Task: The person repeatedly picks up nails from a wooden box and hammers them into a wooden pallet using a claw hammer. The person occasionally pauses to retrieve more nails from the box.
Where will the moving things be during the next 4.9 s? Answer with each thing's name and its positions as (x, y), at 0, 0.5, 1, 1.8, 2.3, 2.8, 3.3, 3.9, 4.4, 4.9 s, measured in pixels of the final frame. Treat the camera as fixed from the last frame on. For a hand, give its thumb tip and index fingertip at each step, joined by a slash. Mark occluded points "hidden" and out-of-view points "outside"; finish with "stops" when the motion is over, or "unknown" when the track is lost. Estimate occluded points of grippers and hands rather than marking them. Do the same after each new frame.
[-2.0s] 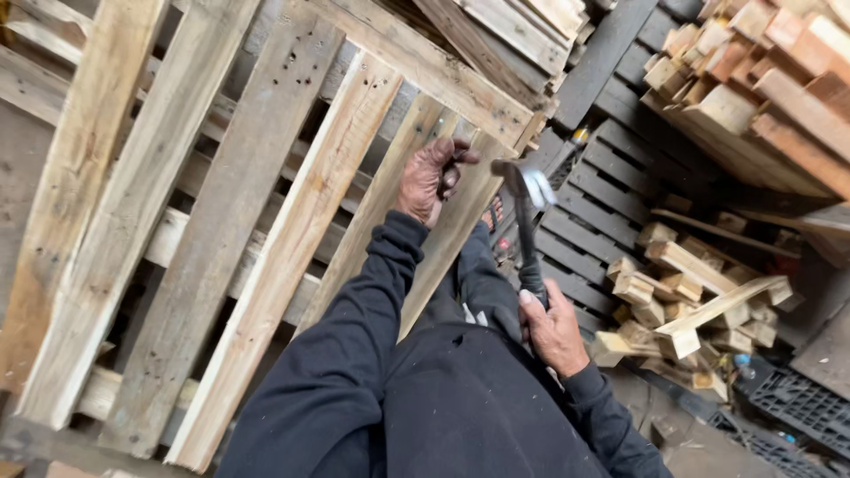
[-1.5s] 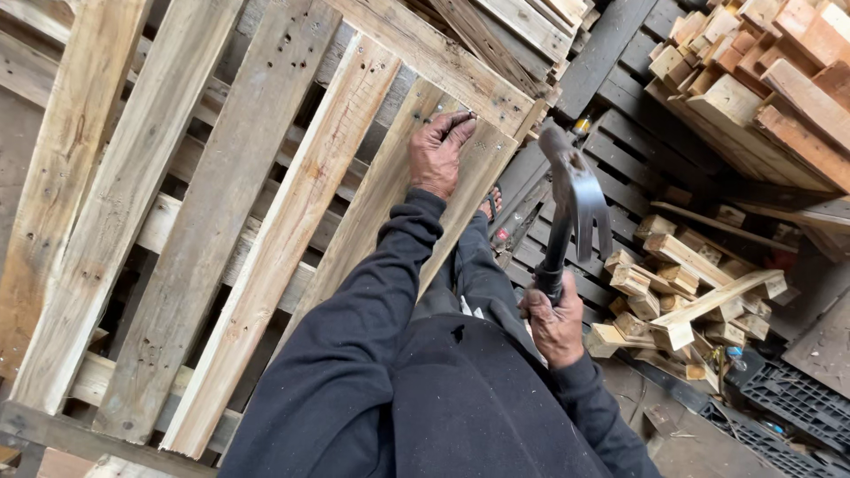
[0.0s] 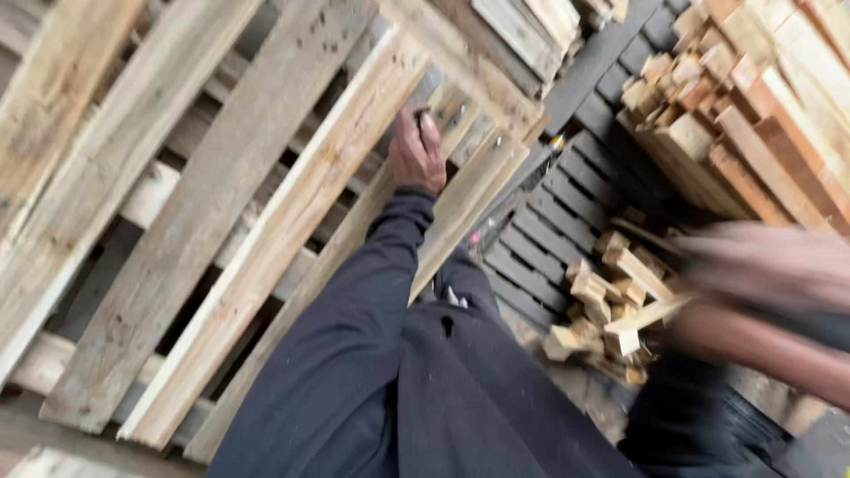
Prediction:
claw hammer: (790, 319) (614, 233) (574, 212) (547, 202) (594, 212) outside outside (573, 163) (426, 165) (254, 173)
handful of nails: (422, 117) (443, 143) (462, 167) (451, 157) (476, 152) (429, 161) (408, 171) (426, 170) hidden hidden
left hand: (425, 116)/(424, 109) (439, 128)/(438, 126) (478, 157)/(470, 147) (478, 150)/(462, 134) (489, 149)/(484, 138) (431, 150)/(427, 137) (411, 164)/(400, 156) (430, 156)/(428, 154) outside unknown
right hand: (747, 300)/(724, 273) (550, 273)/(557, 267) (548, 255)/(552, 253) (558, 250)/(559, 257) (584, 269)/(577, 264) outside/(788, 231) outside (576, 214)/(576, 224) (467, 222)/(475, 226) (334, 182)/(334, 144)

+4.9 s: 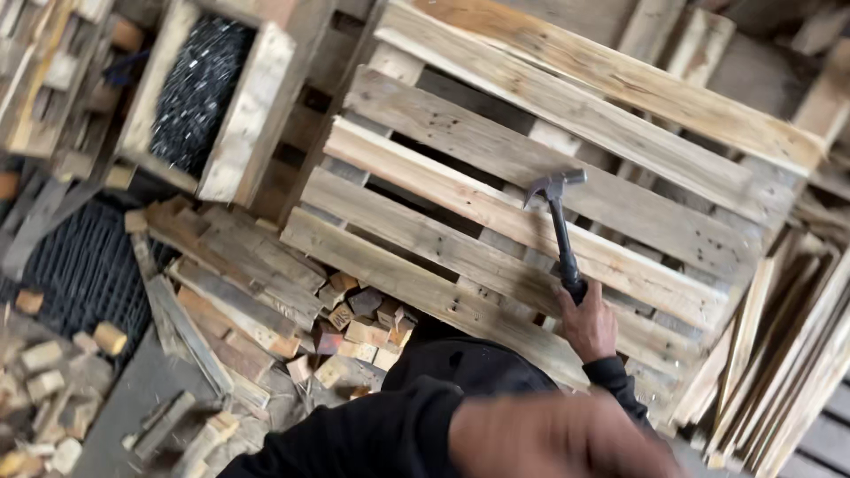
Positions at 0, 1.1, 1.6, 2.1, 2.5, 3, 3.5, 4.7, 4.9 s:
claw hammer: (560, 232) (398, 118) (345, 123) (345, 123) (345, 123) (345, 123) (345, 123) (418, 142) (424, 147)
handful of nails: hidden (333, 170) (206, 150) (176, 112) (197, 49) (186, 74) (264, 116) (366, 91) (392, 34)
right hand: (558, 288)/(584, 282) (427, 175)/(434, 143) (217, 125)/(187, 102) (222, 93)/(215, 89) (205, 61)/(197, 57) (194, 51)/(194, 51) (289, 127)/(295, 131) (446, 219)/(466, 190) (455, 222)/(475, 195)

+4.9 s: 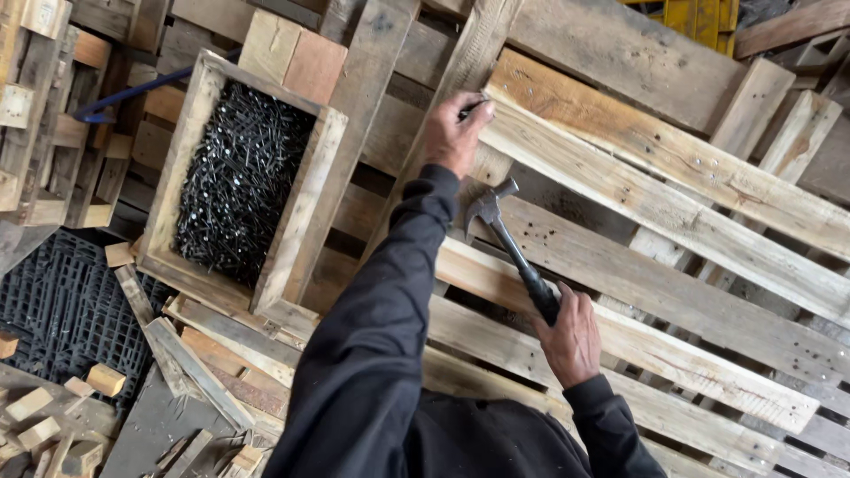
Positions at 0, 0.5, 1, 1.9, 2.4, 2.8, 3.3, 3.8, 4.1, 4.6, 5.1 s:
claw hammer: (513, 250) (547, 194) (556, 185) (564, 180) (571, 186) (538, 221) (521, 226) (545, 208) (690, 178) (705, 169) (717, 161)
handful of nails: (469, 112) (471, 128) (469, 128) (465, 126) (450, 148) (445, 162) (432, 173) (454, 153) (458, 146) (454, 146) (446, 150)
pale wooden plank: (671, 212) (671, 212) (671, 212) (671, 212) (650, 208) (635, 211) (634, 201) stops
left hand: (489, 106)/(487, 105) (492, 121)/(489, 116) (491, 120)/(492, 111) (484, 116)/(481, 109) (477, 142)/(468, 137) (470, 154)/(459, 144) (455, 166)/(450, 161) (474, 144)/(469, 139) (478, 138)/(473, 132) (465, 141)/(457, 133) (432, 124)/(440, 132)
right hand: (535, 315)/(558, 288) (551, 264)/(555, 263) (549, 248)/(550, 253) (562, 241)/(559, 254) (562, 244)/(553, 261) (533, 279)/(530, 288) (516, 291)/(523, 300) (551, 261)/(553, 274) (681, 245)/(643, 195) (819, 207)/(729, 199) (653, 208)/(627, 200)

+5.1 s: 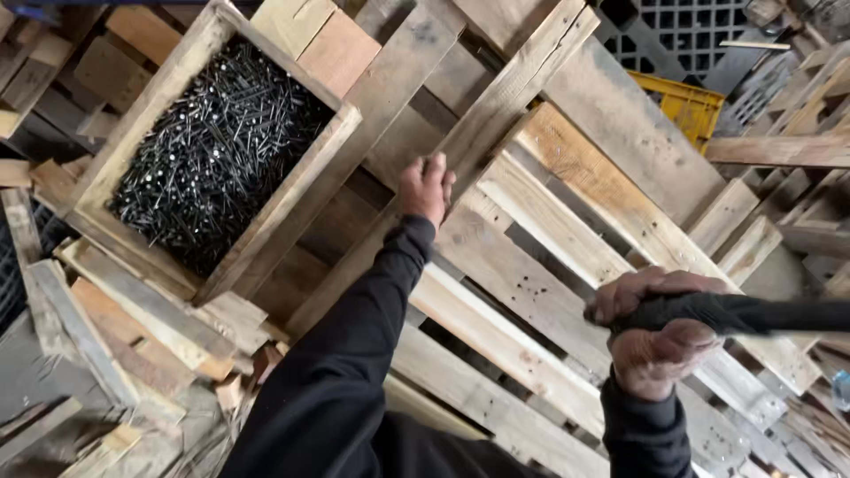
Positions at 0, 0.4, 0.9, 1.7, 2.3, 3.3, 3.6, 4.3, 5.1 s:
claw hammer: (757, 316) (562, 263) (570, 272) (554, 270) (741, 330) (786, 345) (563, 254) (520, 315) (528, 276)
handful of nails: (453, 184) (446, 186) (472, 177) (482, 186) hidden hidden hidden (449, 210) (457, 214)
left hand: (444, 153)/(448, 162) (442, 167)/(462, 161) (488, 183)/(484, 183) (505, 183)/(499, 179) (477, 166)/(473, 150) (441, 150)/(439, 159) (446, 146)/(436, 153) (466, 204)/(461, 200) (474, 214)/(472, 208)
right hand: (659, 318)/(629, 298) (555, 313)/(542, 322) (554, 320)/(546, 327) (545, 320)/(533, 328) (619, 339)/(600, 313) (755, 370)/(684, 318) (548, 306)/(543, 319) (510, 367)/(509, 364) (521, 342)/(520, 344)

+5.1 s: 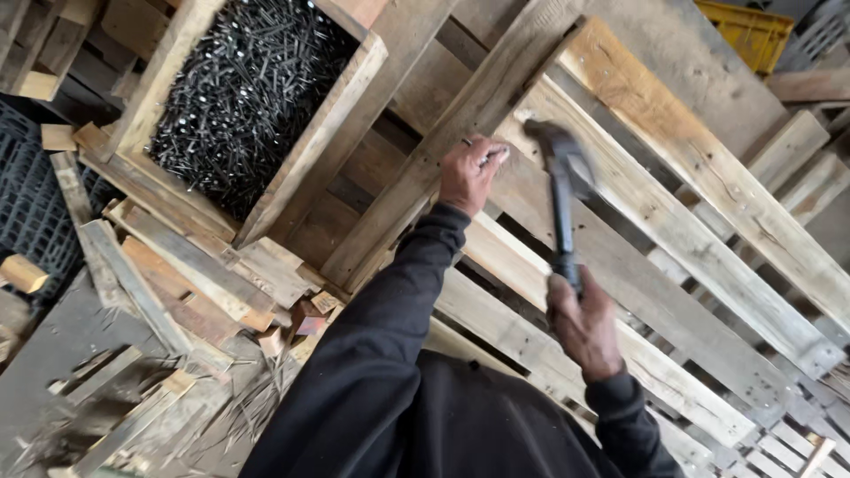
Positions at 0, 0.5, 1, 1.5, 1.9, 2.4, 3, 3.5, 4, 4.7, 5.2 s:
claw hammer: (560, 215) (589, 215) (519, 288) (519, 281) (547, 262) (541, 258) (758, 333) (810, 351) (655, 261) (548, 199) (546, 247)
handful of nails: (486, 155) (483, 155) (427, 195) (426, 191) (446, 172) (447, 166) (451, 159) (452, 157) (451, 159) (434, 175) (421, 186)
left hand: (504, 154)/(502, 148) (505, 149)/(501, 146) (452, 193)/(448, 179) (452, 185)/(445, 179) (467, 166)/(462, 162) (471, 161)/(459, 160) (472, 153)/(462, 156) (475, 149)/(463, 157) (473, 153)/(462, 159) (438, 142)/(439, 145) (415, 162)/(435, 156)
right hand: (552, 281)/(551, 286) (568, 276)/(559, 285) (510, 325)/(507, 336) (511, 322)/(510, 327) (535, 303)/(529, 304) (530, 299)/(529, 308) (641, 269)/(612, 266) (710, 301)/(673, 288) (751, 326)/(702, 301) (545, 257)/(546, 271) (534, 301)/(529, 309)

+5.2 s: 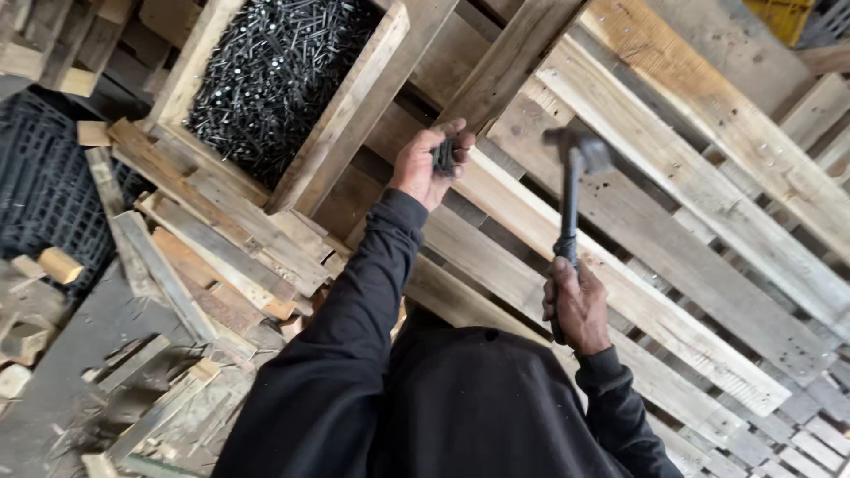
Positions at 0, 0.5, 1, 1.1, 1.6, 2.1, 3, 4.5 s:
claw hammer: (570, 212) (570, 238) (547, 241) (554, 238) (543, 230) (558, 227) (580, 213) hidden
handful of nails: (445, 155) (473, 209) (479, 209) (475, 192) (483, 158) (490, 147) (495, 144) hidden
left hand: (439, 131)/(458, 126) (471, 185)/(482, 179) (484, 180)/(487, 183) (479, 166)/(481, 171) (492, 130)/(493, 139) (510, 143)/(512, 130) (507, 144)/(510, 130) (442, 92)/(442, 110)
right hand: (559, 264)/(553, 276) (561, 269)/(550, 287) (538, 275)/(526, 292) (543, 277)/(530, 290) (534, 264)/(529, 275) (544, 266)/(535, 278) (551, 259)/(542, 260) (836, 271)/(769, 239)

